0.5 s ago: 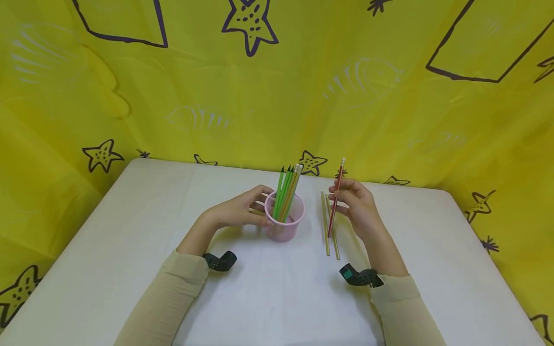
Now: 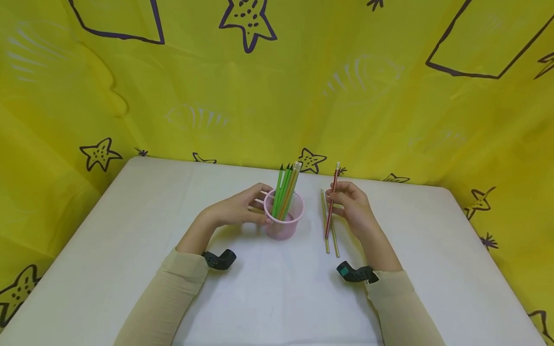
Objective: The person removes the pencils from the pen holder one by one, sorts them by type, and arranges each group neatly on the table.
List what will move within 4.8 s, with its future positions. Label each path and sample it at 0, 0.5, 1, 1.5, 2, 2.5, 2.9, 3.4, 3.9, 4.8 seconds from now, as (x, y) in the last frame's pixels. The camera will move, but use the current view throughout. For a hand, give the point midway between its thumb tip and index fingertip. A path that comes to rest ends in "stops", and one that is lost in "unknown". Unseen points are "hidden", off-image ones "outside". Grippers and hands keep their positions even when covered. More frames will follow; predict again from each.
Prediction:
red striped pencil: (332, 202) (335, 204) (343, 217) (337, 226) stops
gold pencil with white eraser: (292, 191) (292, 191) (292, 191) (292, 191) (292, 191) (292, 191) (291, 192) (293, 190) (320, 174) (351, 175)
right hand: (336, 191) (339, 193) (343, 203) (339, 210) (322, 196) (301, 179) (297, 186) (302, 180) (330, 168) (362, 163)

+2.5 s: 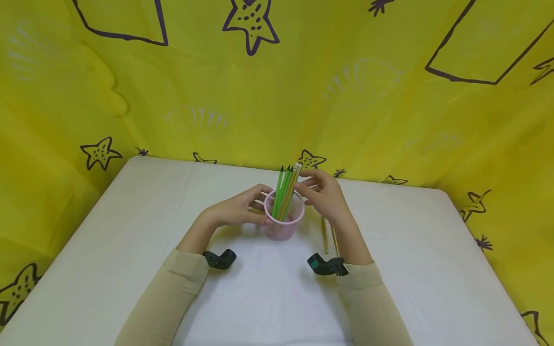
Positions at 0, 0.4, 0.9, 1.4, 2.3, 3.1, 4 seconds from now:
gold pencil with white eraser: (292, 192) (291, 193) (294, 191) (321, 175) (351, 177) (347, 191) (347, 199)
right hand: (302, 180) (297, 187) (302, 181) (330, 169) (362, 166) (352, 170) (352, 174)

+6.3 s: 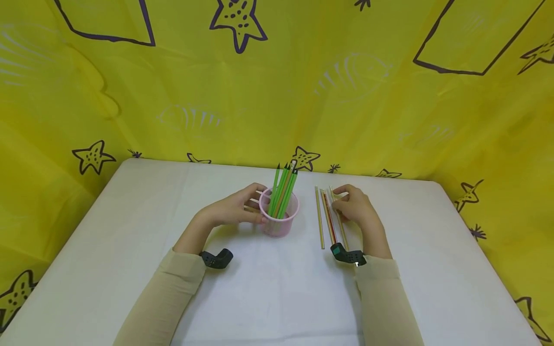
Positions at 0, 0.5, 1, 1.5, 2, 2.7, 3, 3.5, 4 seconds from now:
gold pencil with white eraser: (285, 191) (285, 191) (285, 191) (285, 191) (287, 192) (289, 195) (284, 190) (285, 188) (298, 180)
right hand: (339, 198) (336, 200) (328, 193) (305, 167) (302, 173) (288, 192) (285, 195) (289, 188) (304, 176)

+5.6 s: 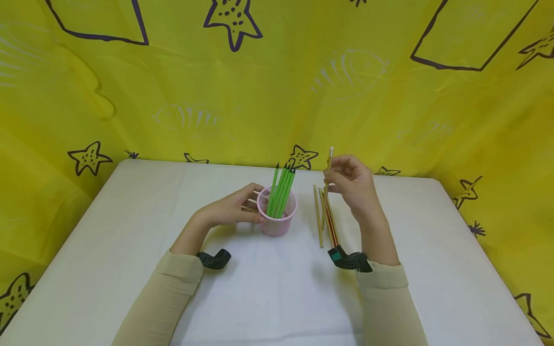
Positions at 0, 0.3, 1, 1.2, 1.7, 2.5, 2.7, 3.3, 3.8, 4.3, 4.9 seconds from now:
gold pencil with white eraser: (326, 188) (332, 196) (341, 209) (340, 212) (337, 219) hidden hidden (332, 207) stops
green pencil with black tip: (273, 189) (273, 189) (273, 189) (273, 189) (273, 189) (273, 189) (273, 189) (265, 191) (261, 188) (254, 179) (229, 160)
left hand: (271, 208) (270, 208) (271, 208) (270, 209) (270, 208) (266, 204) (265, 195) (271, 189) (267, 188) (257, 174) (235, 156)
right hand: (332, 168) (334, 172) (340, 187) (339, 191) (338, 197) (287, 199) (283, 207) stops

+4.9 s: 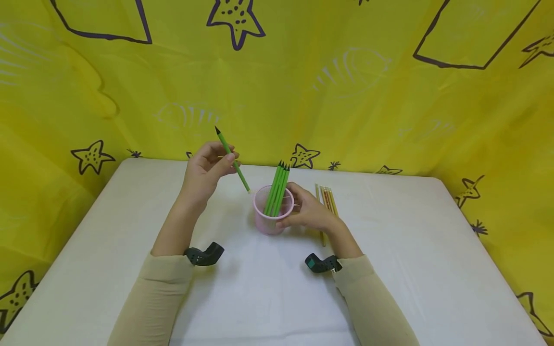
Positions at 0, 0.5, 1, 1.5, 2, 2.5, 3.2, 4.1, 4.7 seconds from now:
green pencil with black tip: (232, 159) (229, 164) (224, 171) (221, 187) (215, 194) (212, 199) (208, 206) (211, 194) (211, 194)
left hand: (237, 155) (236, 156) (230, 159) (228, 171) (224, 178) (222, 185) (216, 192) (218, 183) (247, 174)

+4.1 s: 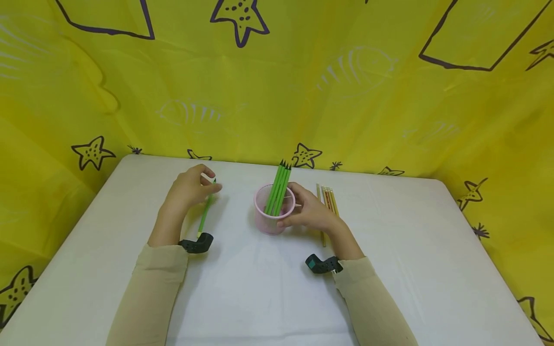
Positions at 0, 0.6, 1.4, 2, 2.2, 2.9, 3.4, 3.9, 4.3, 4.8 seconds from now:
green pencil with black tip: (274, 187) (274, 187) (274, 187) (274, 189) (272, 185) (258, 177) (250, 172) (242, 165) (235, 161) (226, 160)
left hand: (220, 182) (249, 173) (273, 175) (280, 183) (276, 179) (264, 169) (250, 159) (238, 151) (231, 146) (222, 141)

